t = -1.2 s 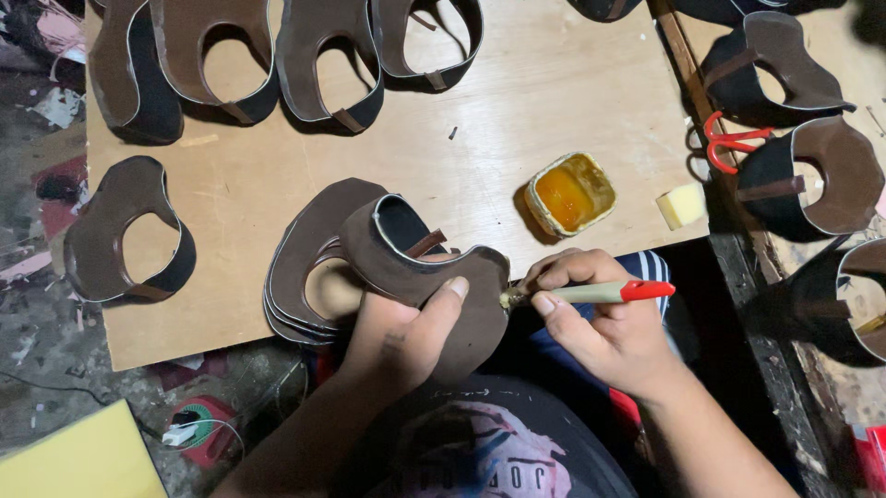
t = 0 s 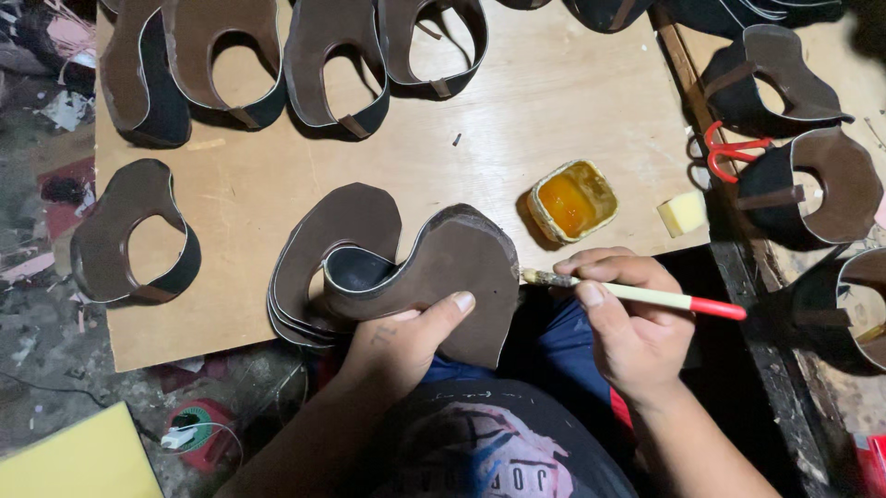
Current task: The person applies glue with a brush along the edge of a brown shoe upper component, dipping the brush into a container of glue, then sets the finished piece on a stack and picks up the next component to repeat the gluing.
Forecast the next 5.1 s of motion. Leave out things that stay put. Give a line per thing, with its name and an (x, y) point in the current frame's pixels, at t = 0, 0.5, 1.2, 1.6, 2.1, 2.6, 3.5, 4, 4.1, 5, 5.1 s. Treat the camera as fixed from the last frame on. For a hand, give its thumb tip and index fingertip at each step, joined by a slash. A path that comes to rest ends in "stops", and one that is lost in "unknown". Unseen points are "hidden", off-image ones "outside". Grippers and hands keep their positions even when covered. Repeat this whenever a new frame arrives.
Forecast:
brown and black shoe upper: (432, 277) (432, 274) (445, 273) (441, 257) (437, 250) (431, 243) (487, 266) (486, 257) (484, 253) (476, 260) (480, 261)
cream glue brush with red end: (634, 293) (621, 304) (637, 318) (619, 324) (621, 333) (622, 332) (645, 326) (620, 336) (621, 352) (628, 340) (617, 337)
left hand: (465, 305)/(473, 317) (463, 299)/(475, 295) (487, 318)/(488, 323) (485, 325)/(502, 299) (480, 322)/(498, 292) (469, 303)/(477, 281) (482, 286)/(501, 276) (472, 267)/(486, 253) (472, 262)/(485, 246) (466, 275)/(481, 245) (470, 274)/(485, 248)
right hand: (582, 288)/(585, 270) (568, 304)/(569, 290) (576, 304)/(577, 291) (564, 316)/(565, 306) (572, 319)/(572, 302) (573, 321)/(571, 308) (585, 309)/(591, 293) (568, 327)/(571, 311) (565, 333)/(567, 317) (567, 323)/(567, 307) (568, 326)/(570, 312)

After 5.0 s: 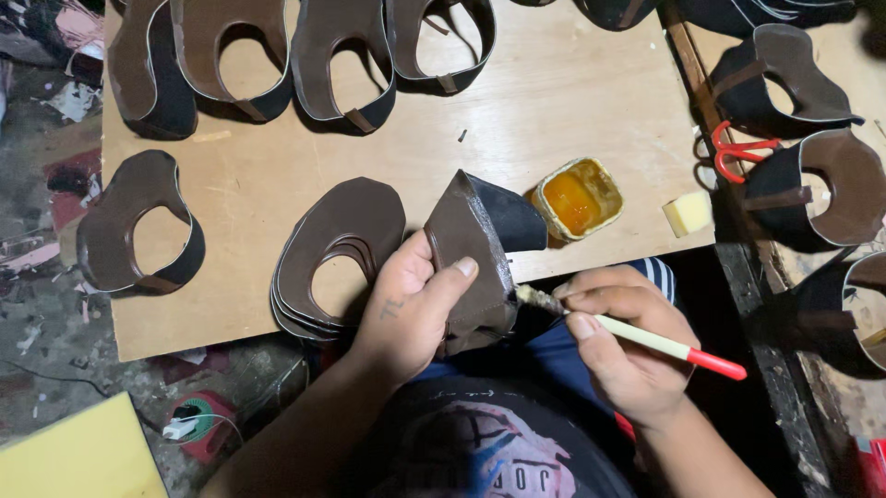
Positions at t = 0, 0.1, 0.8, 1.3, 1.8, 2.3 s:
brown and black shoe upper: (479, 252) (483, 253) (498, 274) (456, 240) (464, 238) (482, 264)
cream glue brush with red end: (631, 333) (620, 330) (637, 299) (674, 205) (649, 218) (642, 214)
left hand: (469, 267)/(485, 237) (474, 265)/(489, 240) (496, 317)/(519, 250) (479, 313)/(496, 272) (482, 319)/(481, 319) (493, 347)/(507, 334)
right hand: (570, 315)/(570, 300) (570, 319)/(573, 305) (577, 287)/(583, 275) (676, 184)/(665, 198) (672, 198)/(635, 225) (581, 253)/(563, 214)

